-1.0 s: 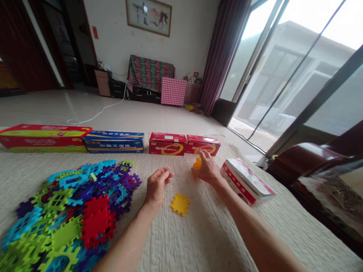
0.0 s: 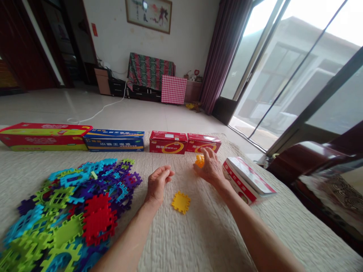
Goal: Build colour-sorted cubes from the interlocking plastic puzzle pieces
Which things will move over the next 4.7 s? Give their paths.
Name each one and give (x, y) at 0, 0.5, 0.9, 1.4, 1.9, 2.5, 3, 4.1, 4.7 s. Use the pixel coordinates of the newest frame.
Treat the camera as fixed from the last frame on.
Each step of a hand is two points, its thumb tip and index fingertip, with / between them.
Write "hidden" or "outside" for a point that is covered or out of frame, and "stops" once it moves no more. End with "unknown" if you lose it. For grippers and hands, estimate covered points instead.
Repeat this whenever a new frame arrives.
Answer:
solid yellow puzzle piece: (181, 202) (180, 202) (192, 196) (193, 189) (202, 158) hidden hidden hidden hidden
left hand: (170, 170)/(170, 168) (169, 170)/(170, 168) (170, 170)/(170, 169) (171, 171)/(170, 169) (171, 171)/(171, 169) (171, 172)/(172, 170) (174, 202)/(176, 198) (201, 149)/(201, 148) (201, 154)/(203, 153)
right hand: (197, 164)/(200, 149) (184, 219)/(178, 205) (197, 188)/(192, 189) (198, 196)/(192, 183) (207, 161)/(200, 152) (201, 212)/(190, 206) (198, 234)/(186, 222) (201, 173)/(211, 159) (201, 173)/(210, 159)

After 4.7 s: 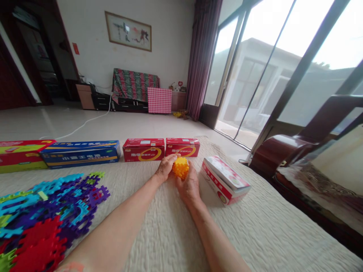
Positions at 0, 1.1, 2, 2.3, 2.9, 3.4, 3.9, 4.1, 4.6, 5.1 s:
lime green puzzle piece: hidden hidden hidden hidden hidden hidden hidden hidden (46, 200) (104, 223)
solid red puzzle piece: (39, 243) (39, 243) (39, 243) (51, 248) (86, 223) (77, 220) (49, 239) stops
left hand: (178, 156)/(181, 155) (167, 155)/(172, 156) (99, 253)/(106, 252) (55, 262)/(65, 219) (88, 233)/(91, 213) (79, 224)/(86, 200) (42, 207)/(47, 195) (2, 223)/(3, 204) (38, 206)/(38, 192) outside/(19, 191)
right hand: (179, 177)/(188, 160) (173, 179)/(169, 178) (141, 230)/(137, 224) (127, 236)/(129, 223) (131, 233)/(133, 219) (129, 232)/(131, 216) (129, 230)/(130, 216) (129, 230)/(129, 217) (142, 216)/(151, 198) (107, 235)/(114, 214)

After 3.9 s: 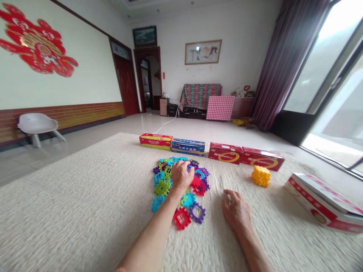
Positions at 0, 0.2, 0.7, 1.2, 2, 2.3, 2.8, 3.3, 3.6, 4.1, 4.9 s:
lime green puzzle piece: hidden hidden (185, 166) (213, 189) stops
lime green puzzle piece: hidden hidden hidden hidden (166, 159) (170, 160) (177, 159) (190, 162) (205, 176) (219, 190) (219, 190)
lime green lattice puzzle piece: hidden hidden hidden hidden (165, 189) (165, 189) (165, 189) (165, 189) (165, 189) (167, 184) (166, 179)
lime green frame puzzle piece: hidden hidden hidden hidden (182, 200) (182, 200) (182, 200) (182, 200) (182, 200) (183, 195) (185, 189)
left hand: (192, 167)/(190, 163) (175, 169)/(172, 162) (189, 167)/(185, 161) (175, 162)/(176, 158) (164, 164)/(165, 158) (166, 161)/(168, 158) (173, 161)/(177, 156) (186, 164)/(189, 159) (176, 169)/(178, 162) (167, 192)/(170, 179) (170, 183)/(169, 180)
right hand: (227, 199)/(224, 192) (227, 198)/(224, 192) (242, 192)/(243, 186) (222, 193)/(221, 185) (181, 180)/(179, 173) (179, 183)/(176, 182) (189, 176)/(185, 172) (187, 174)/(188, 161) (201, 177)/(201, 167) (186, 199)/(182, 188) (189, 191)/(187, 187)

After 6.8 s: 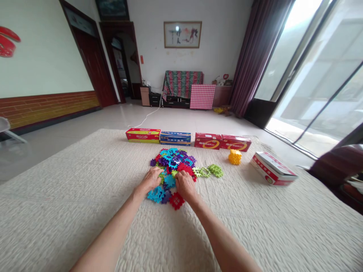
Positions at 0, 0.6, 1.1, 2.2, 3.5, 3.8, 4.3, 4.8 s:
lime green puzzle piece: (162, 178) (164, 179) (178, 176) (216, 169) hidden hidden hidden hidden
solid lime green puzzle piece: (175, 174) (177, 174) (180, 176) (220, 171) hidden hidden hidden hidden
bunch of lime green puzzle pieces: hidden hidden hidden hidden (160, 164) (160, 164) (167, 159) (164, 156)
left hand: (158, 177)/(165, 172) (161, 177)/(167, 177) (175, 174)/(178, 172) (159, 164)/(160, 160) (157, 165)/(163, 163) (156, 163)/(162, 161) (165, 154)/(169, 154) (164, 158)/(164, 159)
right hand: (178, 179)/(175, 179) (179, 176)/(177, 177) (180, 180)/(181, 175) (187, 155)/(184, 153) (177, 159)/(171, 159) (176, 156)/(172, 156) (171, 151)/(172, 151) (170, 156)/(171, 152)

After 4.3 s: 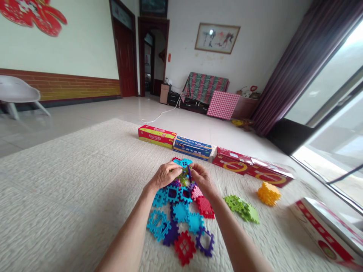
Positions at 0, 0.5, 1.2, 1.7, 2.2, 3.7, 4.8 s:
bunch of lime green puzzle pieces: (181, 178) (177, 171) (163, 165) (175, 167) (202, 179) (225, 211) (234, 206)
left hand: (180, 171)/(184, 171) (176, 174)/(176, 175) (164, 167)/(165, 161) (171, 169)/(172, 159) (195, 171)/(197, 169) (202, 210)/(209, 200) (194, 198)/(196, 193)
right hand: (189, 168)/(189, 167) (186, 175)/(187, 168) (175, 174)/(176, 166) (173, 173)/(177, 162) (194, 184)/(196, 176) (219, 213)/(213, 197) (226, 206)/(221, 190)

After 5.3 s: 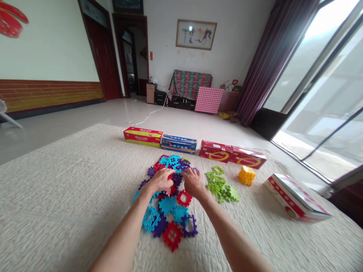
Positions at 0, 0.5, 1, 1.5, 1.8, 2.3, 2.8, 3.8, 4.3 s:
lime green puzzle piece: hidden (176, 179) (177, 179) (218, 173) hidden hidden hidden hidden hidden
lime green cut-out puzzle piece: (185, 161) (185, 161) (185, 161) (185, 161) (185, 161) (185, 161) (197, 164) hidden hidden
left hand: (169, 181)/(177, 173) (169, 174)/(175, 171) (169, 180)/(175, 177) (180, 167)/(185, 160) (187, 168)/(185, 162) (179, 174)/(179, 170) (181, 173)/(183, 166) (195, 194)/(196, 186) (200, 185)/(202, 179)
right hand: (187, 181)/(180, 177) (185, 182)/(177, 176) (184, 183)/(178, 174) (225, 183)/(217, 170) (210, 173)/(202, 163) (188, 166)/(185, 160) (201, 169)/(197, 162) (211, 200)/(207, 193) (212, 199)/(207, 193)

